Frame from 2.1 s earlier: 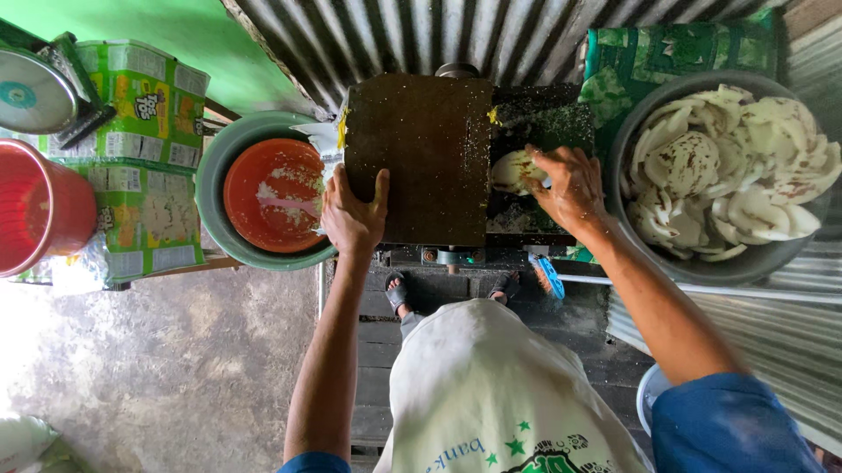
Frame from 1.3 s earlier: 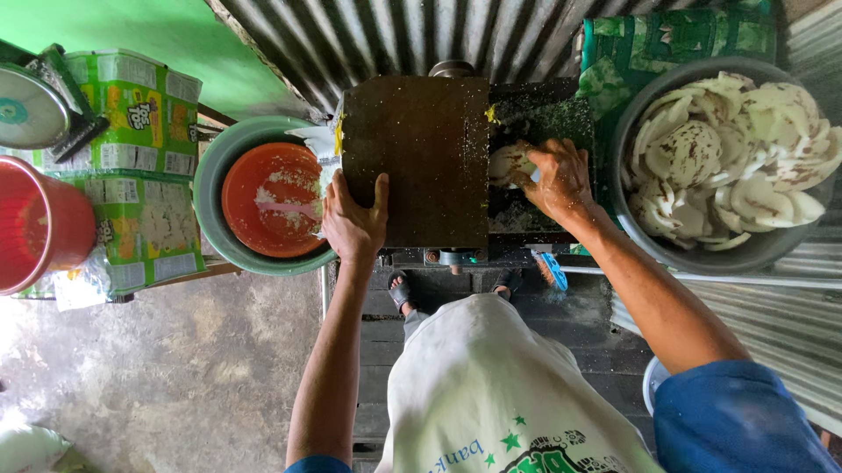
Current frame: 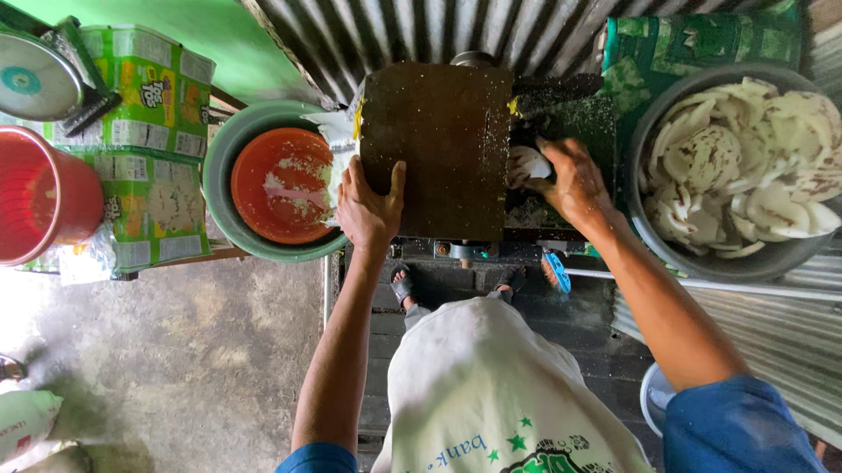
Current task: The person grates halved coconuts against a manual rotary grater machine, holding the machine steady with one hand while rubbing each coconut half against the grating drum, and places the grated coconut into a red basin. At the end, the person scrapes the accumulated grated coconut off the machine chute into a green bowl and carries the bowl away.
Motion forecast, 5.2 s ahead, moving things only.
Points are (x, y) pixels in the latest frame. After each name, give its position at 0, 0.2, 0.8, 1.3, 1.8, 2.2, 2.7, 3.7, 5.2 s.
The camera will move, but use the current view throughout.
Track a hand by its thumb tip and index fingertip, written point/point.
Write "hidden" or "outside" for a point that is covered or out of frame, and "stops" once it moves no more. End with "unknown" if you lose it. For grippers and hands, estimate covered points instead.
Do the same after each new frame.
peeled white coconut piece: (528, 164) (527, 164) (524, 163) (519, 162) (519, 160) (517, 164) (513, 163) (511, 158) hidden
right hand: (531, 184)/(540, 141) (540, 179)/(544, 155) (539, 175)/(533, 157) (535, 173)/(527, 158) (525, 163)/(529, 155) (531, 167)/(527, 156) (527, 164)/(523, 158) (535, 144)/(526, 147) (676, 225)/(689, 213)

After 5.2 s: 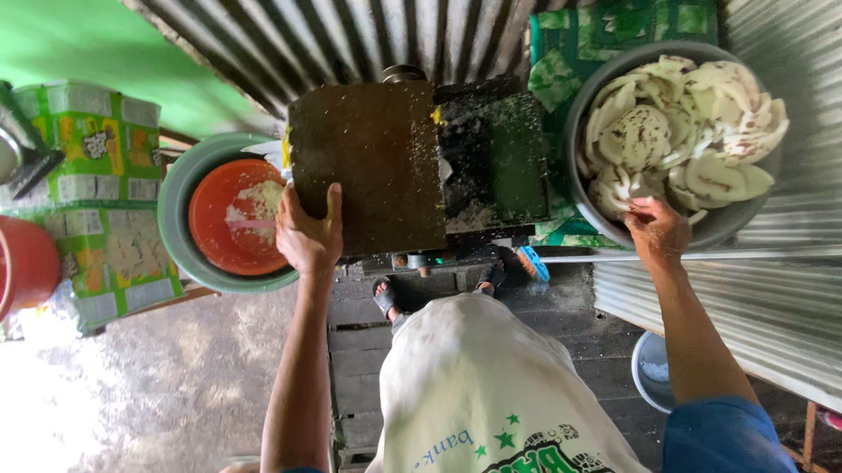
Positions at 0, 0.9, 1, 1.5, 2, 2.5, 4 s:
pink plastic spoon: (254, 223) (254, 223) (254, 223) (254, 223) (254, 223) (247, 225) (311, 319)
translucent plastic chute cover: (275, 154) (275, 154) (275, 154) (275, 154) (275, 154) (275, 154) (263, 194)
left hand: (338, 185)/(294, 182) (262, 222)/(260, 211) (247, 252)/(249, 242) (269, 337)/(262, 342) (258, 247)/(248, 227) (243, 235)/(249, 224) (333, 233)/(343, 230)
right hand: (622, 208)/(631, 195) (600, 205)/(601, 201) (599, 229)/(593, 228) (586, 261)/(587, 258) (549, 318)/(552, 316) (343, 344)/(348, 341) (293, 350)/(307, 339)

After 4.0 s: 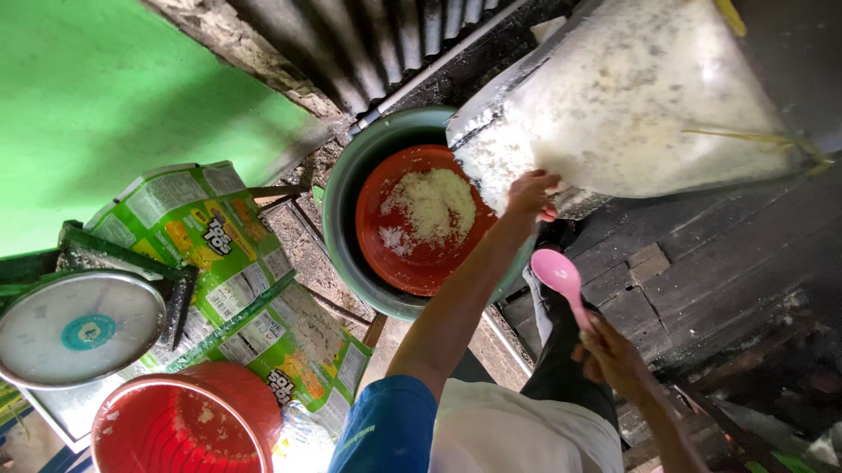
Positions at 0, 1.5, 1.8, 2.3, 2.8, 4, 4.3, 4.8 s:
pink plastic spoon: (568, 289) (507, 265) (660, 157) (565, 175) (506, 208) hidden hidden hidden
translucent plastic chute cover: (631, 105) (628, 163) (626, 161) (619, 169) (621, 164) (592, 197) stops
left hand: (563, 170)/(552, 166) (496, 230)/(469, 198) (496, 231)/(466, 196) (495, 235)/(464, 198) (491, 237)/(465, 198) (487, 249)/(461, 209) (488, 246)/(461, 206) (481, 247)/(456, 205)
right hand: (584, 333)/(579, 314) (527, 282)/(518, 269) (630, 226)/(621, 217) (570, 240)/(568, 225) (523, 256)/(519, 252) (548, 138)/(547, 146) (526, 156)/(526, 161) (523, 187)/(525, 187)

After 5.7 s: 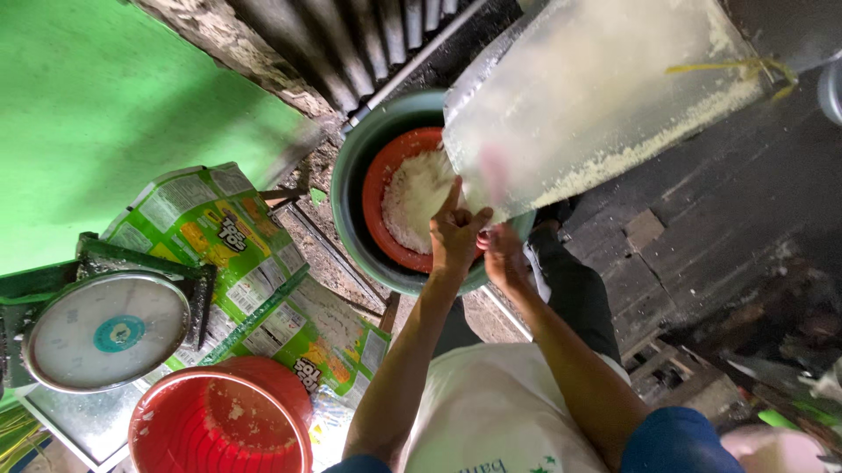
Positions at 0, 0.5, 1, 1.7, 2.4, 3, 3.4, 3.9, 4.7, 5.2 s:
pink plastic spoon: (496, 187) hidden hidden hidden hidden hidden (495, 167) (483, 196) (466, 237) (418, 240)
translucent plastic chute cover: (600, 105) (599, 111) (601, 108) (595, 102) (600, 104) (599, 102) (595, 100) (598, 102) (592, 62) (592, 62)
left hand: (491, 211)/(458, 176) (502, 215)/(470, 181) (489, 217)/(461, 185) (487, 211)/(456, 180) (491, 214)/(463, 181) (495, 215)/(464, 182) (489, 212)/(455, 178) (486, 215)/(456, 183) (462, 219)/(433, 194) (401, 323)/(382, 317)
right hand: (479, 217)/(479, 212) (530, 110)/(531, 104) (508, 139)/(513, 135) (463, 226)/(469, 228) (539, 104)/(545, 96) (530, 107)/(537, 95) (469, 206)/(474, 191) (448, 209)/(454, 191) (472, 264)/(470, 243) (450, 266)/(449, 262)

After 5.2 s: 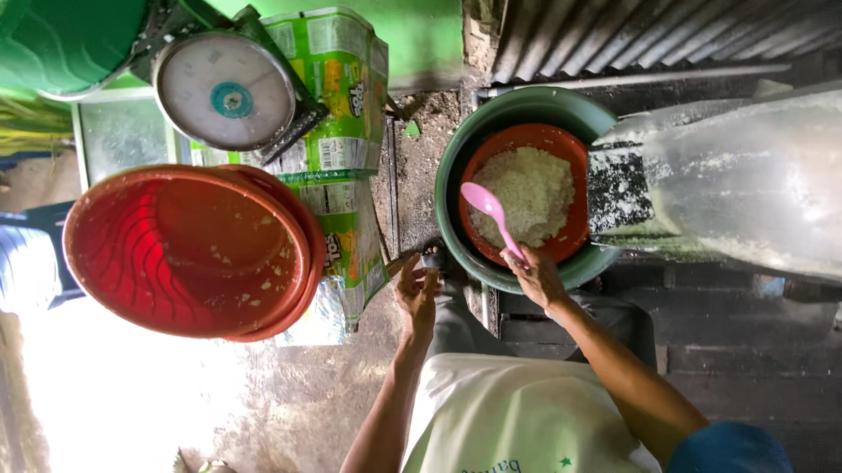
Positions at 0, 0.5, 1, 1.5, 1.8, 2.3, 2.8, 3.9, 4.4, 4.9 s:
pink plastic spoon: (495, 215) (565, 265) outside outside outside outside outside hidden hidden hidden
left hand: (434, 269)/(419, 253) (500, 218)/(495, 191) outside outside outside outside outside outside stops
right hand: (505, 255)/(505, 253) (562, 312)/(564, 303) (829, 469)/(827, 455) outside outside outside outside outside outside outside

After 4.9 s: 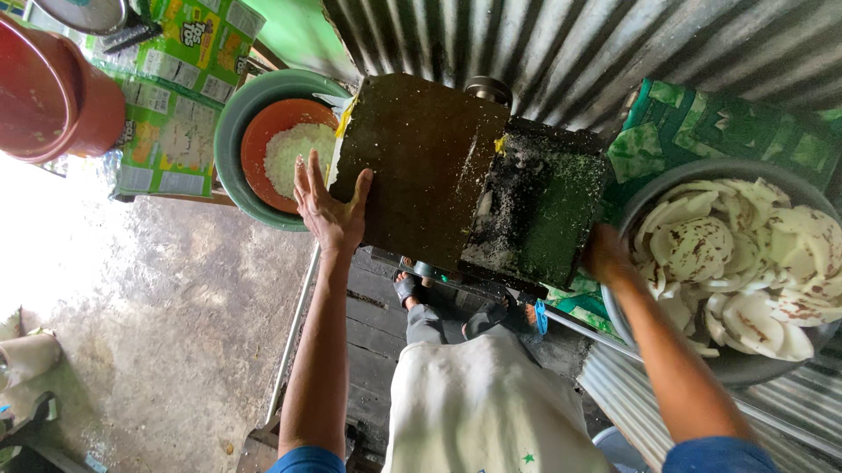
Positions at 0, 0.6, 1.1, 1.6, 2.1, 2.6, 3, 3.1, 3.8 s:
pink plastic spoon: hidden hidden hidden hidden hidden (600, 236) (681, 276) (673, 377) (573, 323)
left hand: (368, 172)/(311, 149) (369, 173)/(310, 149) (369, 172)/(311, 148) (370, 172)/(312, 149) (370, 171)/(308, 148) (371, 169)/(308, 147) (347, 202)/(315, 180) (331, 233)/(319, 218) (332, 194)/(330, 194)
right hand: (574, 232)/(573, 234) (517, 224)/(509, 223) (588, 228)/(585, 226) (544, 221)/(539, 218) (523, 192)/(515, 189) (603, 237)/(598, 227) (688, 323)/(686, 317) (682, 366)/(678, 358) (572, 332)/(571, 323)

